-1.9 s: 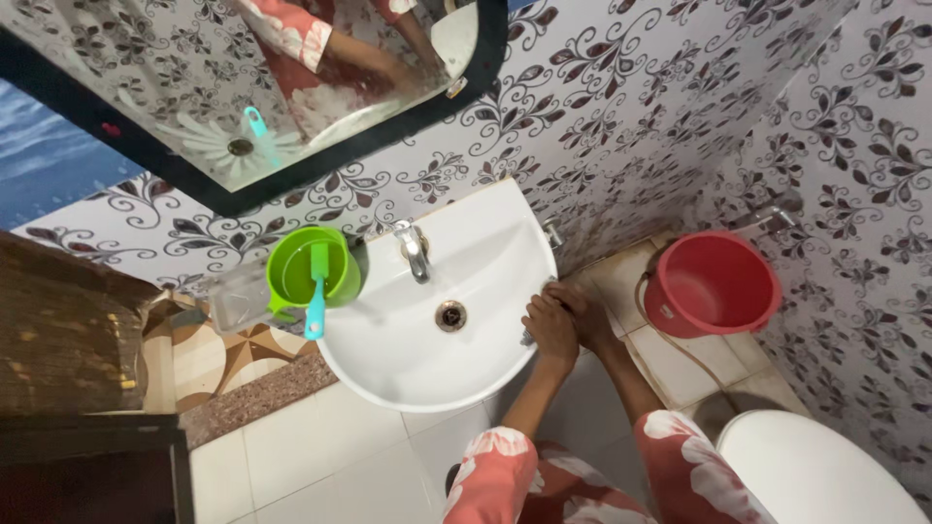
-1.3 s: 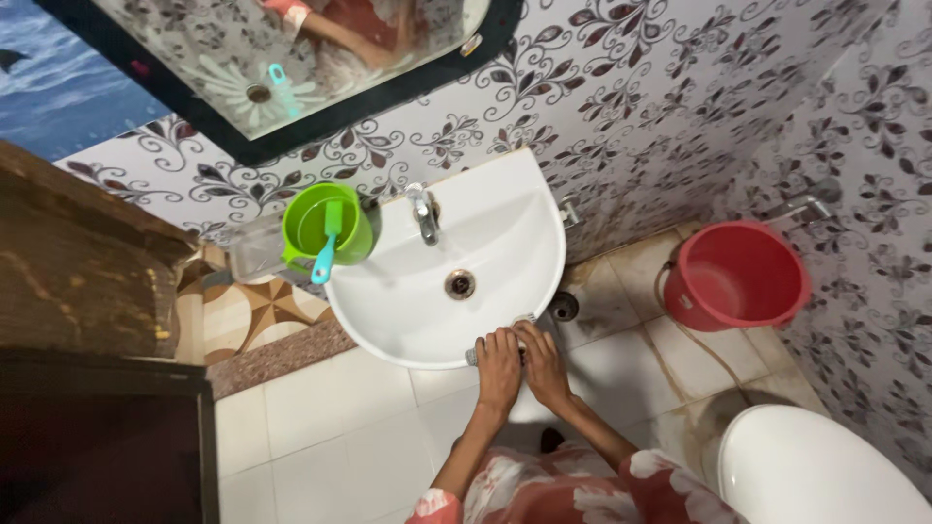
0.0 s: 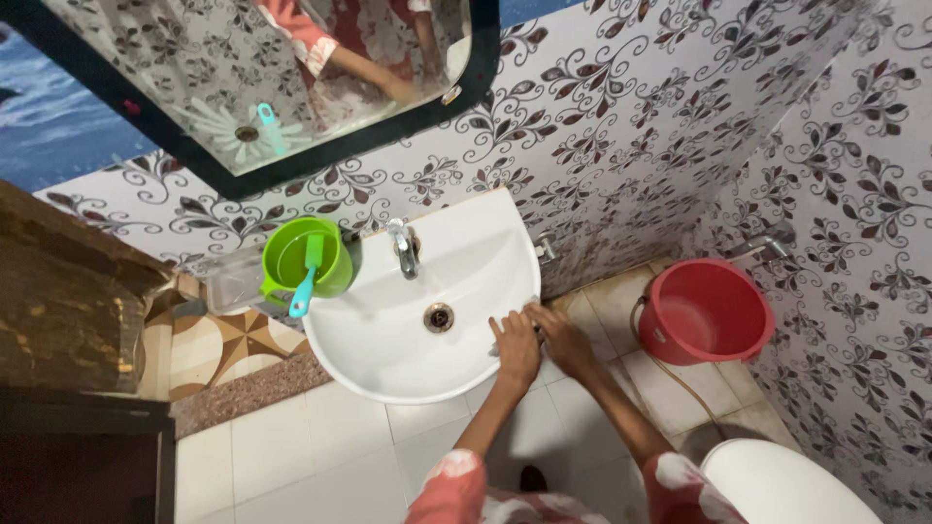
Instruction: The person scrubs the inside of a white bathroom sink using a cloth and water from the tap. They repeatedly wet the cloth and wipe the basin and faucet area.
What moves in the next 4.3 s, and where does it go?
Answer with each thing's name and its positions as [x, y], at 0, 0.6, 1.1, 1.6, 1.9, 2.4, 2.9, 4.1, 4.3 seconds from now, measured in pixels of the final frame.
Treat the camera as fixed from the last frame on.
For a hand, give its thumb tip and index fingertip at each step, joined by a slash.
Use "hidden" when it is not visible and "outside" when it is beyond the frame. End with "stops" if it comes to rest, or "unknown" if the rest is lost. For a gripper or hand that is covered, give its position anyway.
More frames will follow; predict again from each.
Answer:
grey cleaning cloth: [530, 323] [485, 378] [531, 324] [507, 357] [499, 370] [501, 362] [538, 327] [528, 256] [522, 240]
left hand: [532, 330]/[524, 314] [499, 376]/[491, 359] [542, 326]/[532, 311] [524, 361]/[516, 346] [511, 383]/[500, 366] [516, 367]/[510, 353] [534, 341]/[521, 332] [535, 286]/[521, 270] [534, 269]/[519, 255]
right hand: [540, 328]/[528, 309] [509, 367]/[501, 354] [539, 318]/[541, 298] [528, 362]/[521, 339] [514, 379]/[506, 357] [520, 348]/[510, 342] [539, 333]/[561, 315] [519, 263]/[540, 221] [517, 249]/[534, 207]

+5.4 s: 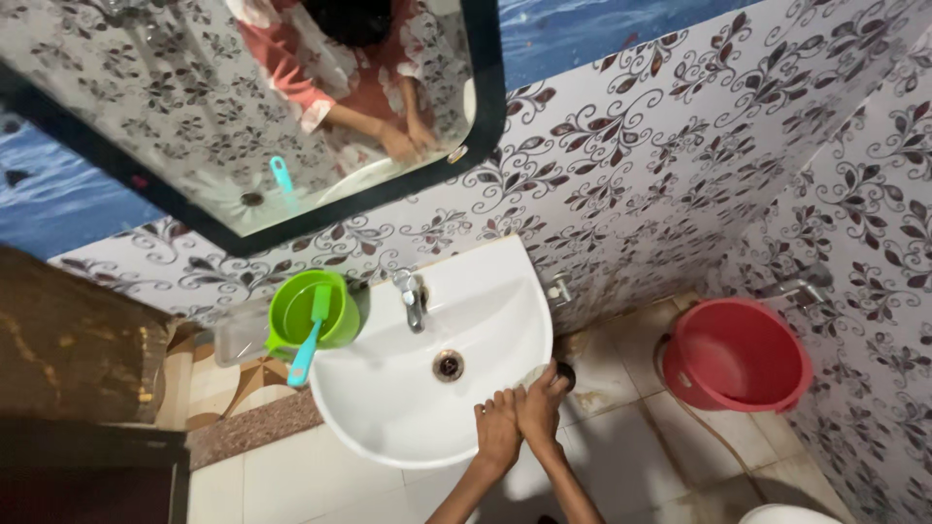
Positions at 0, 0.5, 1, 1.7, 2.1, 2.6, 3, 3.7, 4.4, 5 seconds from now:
grey cleaning cloth: [530, 381] [525, 270] [531, 280] [517, 390] [541, 351] [526, 276] [534, 290] [523, 381] [526, 285] [526, 272]
left hand: [519, 414]/[518, 389] [541, 307]/[524, 292] [545, 314]/[527, 294] [500, 421]/[500, 404] [535, 389]/[529, 364] [543, 308]/[532, 305] [551, 324]/[533, 313] [507, 411]/[505, 401] [543, 317]/[530, 303] [536, 303]/[522, 293]
right hand: [520, 385]/[556, 357] [523, 285]/[540, 234] [525, 289]/[559, 244] [504, 397]/[552, 369] [528, 359]/[572, 314] [524, 288]/[542, 232] [531, 298]/[560, 253] [512, 388]/[556, 354] [525, 298]/[544, 244] [524, 283]/[550, 239]

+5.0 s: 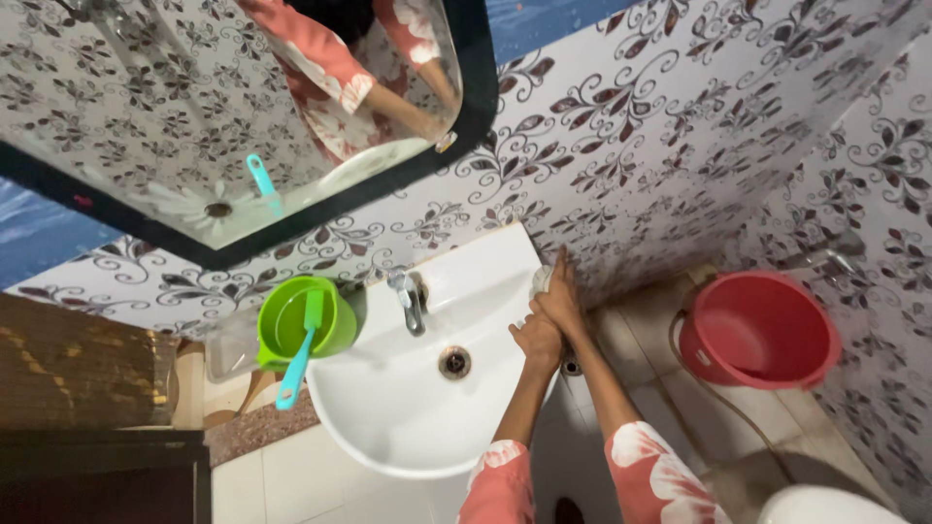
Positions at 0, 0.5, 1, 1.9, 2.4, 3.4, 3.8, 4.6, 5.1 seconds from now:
grey cleaning cloth: [542, 282] [552, 384] [553, 357] [545, 282] [549, 360] [550, 338] [547, 320] [536, 278] [556, 306]
left hand: [553, 315]/[538, 304] [538, 416]/[537, 397] [552, 394]/[546, 376] [565, 321]/[544, 311] [539, 390]/[534, 373] [563, 373]/[553, 366] [567, 352]/[561, 353] [550, 309]/[536, 305] [566, 347]/[553, 334]
right hand: [540, 293]/[566, 246] [543, 388]/[586, 354] [542, 367]/[588, 316] [542, 302]/[573, 249] [538, 368]/[586, 336] [548, 344]/[578, 294] [550, 323]/[564, 288] [533, 293]/[548, 239] [559, 320]/[569, 274]

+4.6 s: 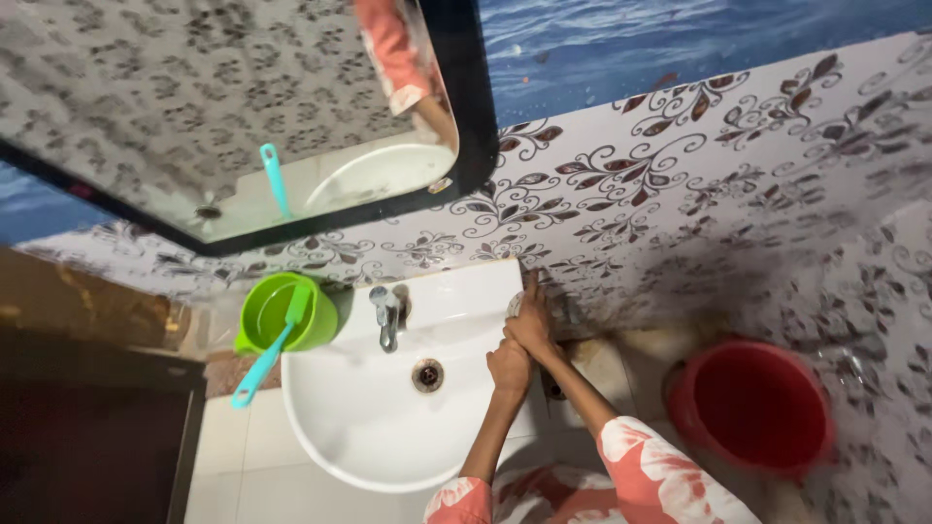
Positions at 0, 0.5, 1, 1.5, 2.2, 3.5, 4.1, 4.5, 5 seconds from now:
grey cleaning cloth: [517, 307] [523, 348] [509, 285] [510, 282] [442, 295] [510, 322] [441, 455] [386, 472] [332, 430]
left hand: [524, 341]/[512, 333] [524, 389]/[515, 372] [517, 311]/[511, 296] [518, 301]/[513, 289] [458, 322]/[448, 306] [517, 348]/[516, 337] [447, 478]/[443, 458] [395, 495]/[391, 485] [336, 461]/[338, 440]
right hand: [510, 322]/[538, 271] [521, 365]/[541, 322] [519, 288]/[521, 269] [520, 279]/[526, 269] [450, 298]/[442, 283] [516, 326]/[510, 312] [447, 451]/[457, 442] [404, 472]/[394, 453] [352, 453]/[355, 429]

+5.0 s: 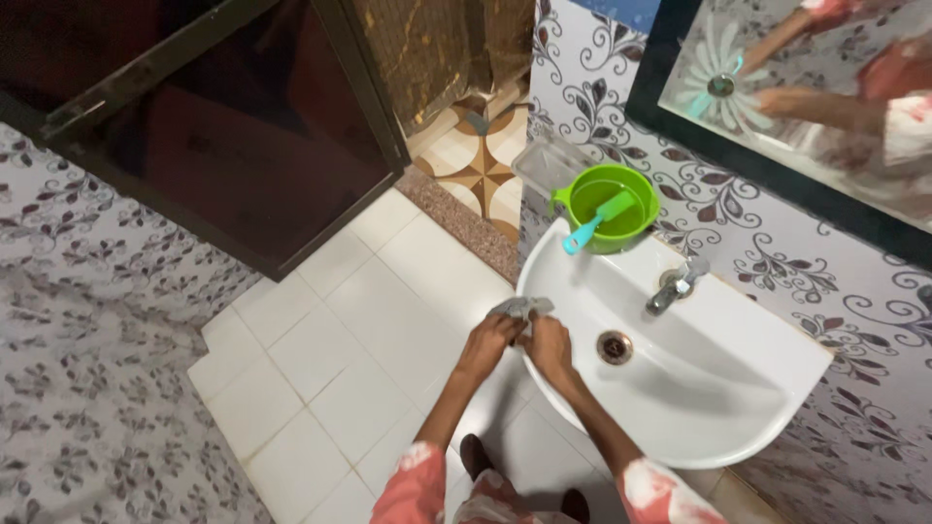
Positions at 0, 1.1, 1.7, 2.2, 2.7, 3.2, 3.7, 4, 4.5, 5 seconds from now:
grey cleaning cloth: [521, 310] [535, 239] [527, 253] [516, 276] [577, 403] [529, 362] [511, 243] [514, 253] [551, 378] [561, 393]
left hand: [509, 336]/[523, 323] [524, 258]/[533, 257] [512, 252]/[529, 252] [515, 299]/[517, 299] [601, 427]/[605, 422] [532, 386]/[535, 385] [506, 253]/[509, 253] [502, 260]/[519, 247] [552, 404]/[559, 387] [561, 420]/[569, 402]
right hand: [518, 341]/[533, 325] [528, 257]/[532, 249] [530, 262]/[529, 259] [530, 304]/[521, 286] [613, 415]/[595, 403] [548, 380]/[541, 369] [517, 254]/[519, 255] [522, 255]/[526, 252] [571, 402]/[557, 380] [580, 413]/[565, 381]

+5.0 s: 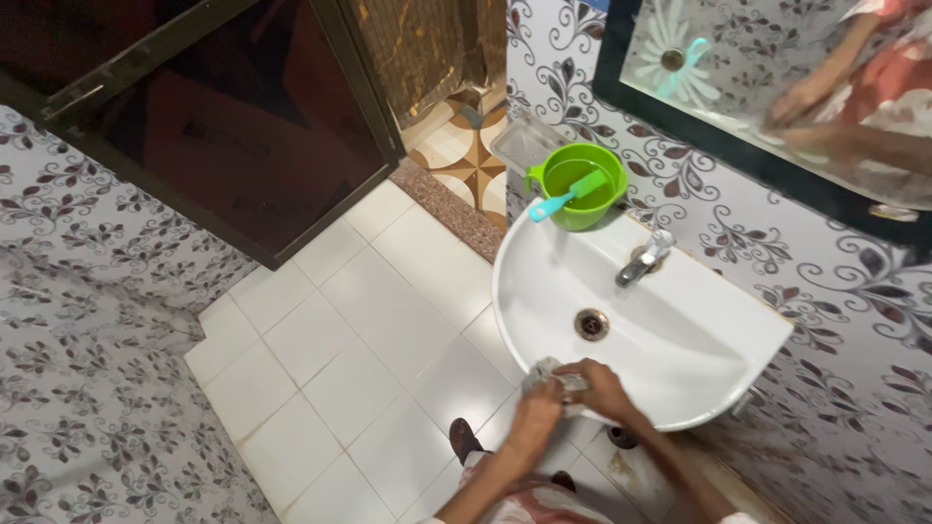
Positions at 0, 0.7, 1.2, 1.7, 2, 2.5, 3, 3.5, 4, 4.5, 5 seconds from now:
grey cleaning cloth: [552, 380] [530, 231] [516, 265] [607, 398] [616, 402] [515, 268] [532, 214] [513, 308] [594, 393] [514, 298] [522, 236]
left hand: [551, 405]/[559, 389] [518, 240]/[522, 236] [496, 278]/[516, 269] [614, 431]/[620, 387] [618, 432]/[622, 410] [497, 296]/[508, 282] [517, 230]/[525, 223] [497, 348]/[505, 329] [583, 429]/[587, 403] [490, 325]/[507, 296] [511, 247]/[508, 215]
right hand: [570, 400]/[557, 369] [526, 240]/[533, 223] [518, 295]/[522, 278] [638, 419]/[621, 398] [643, 419]/[621, 404] [515, 292]/[513, 270] [529, 233]/[529, 214] [522, 343]/[512, 316] [608, 421]/[576, 375] [519, 317]/[513, 282] [525, 245]/[526, 222]

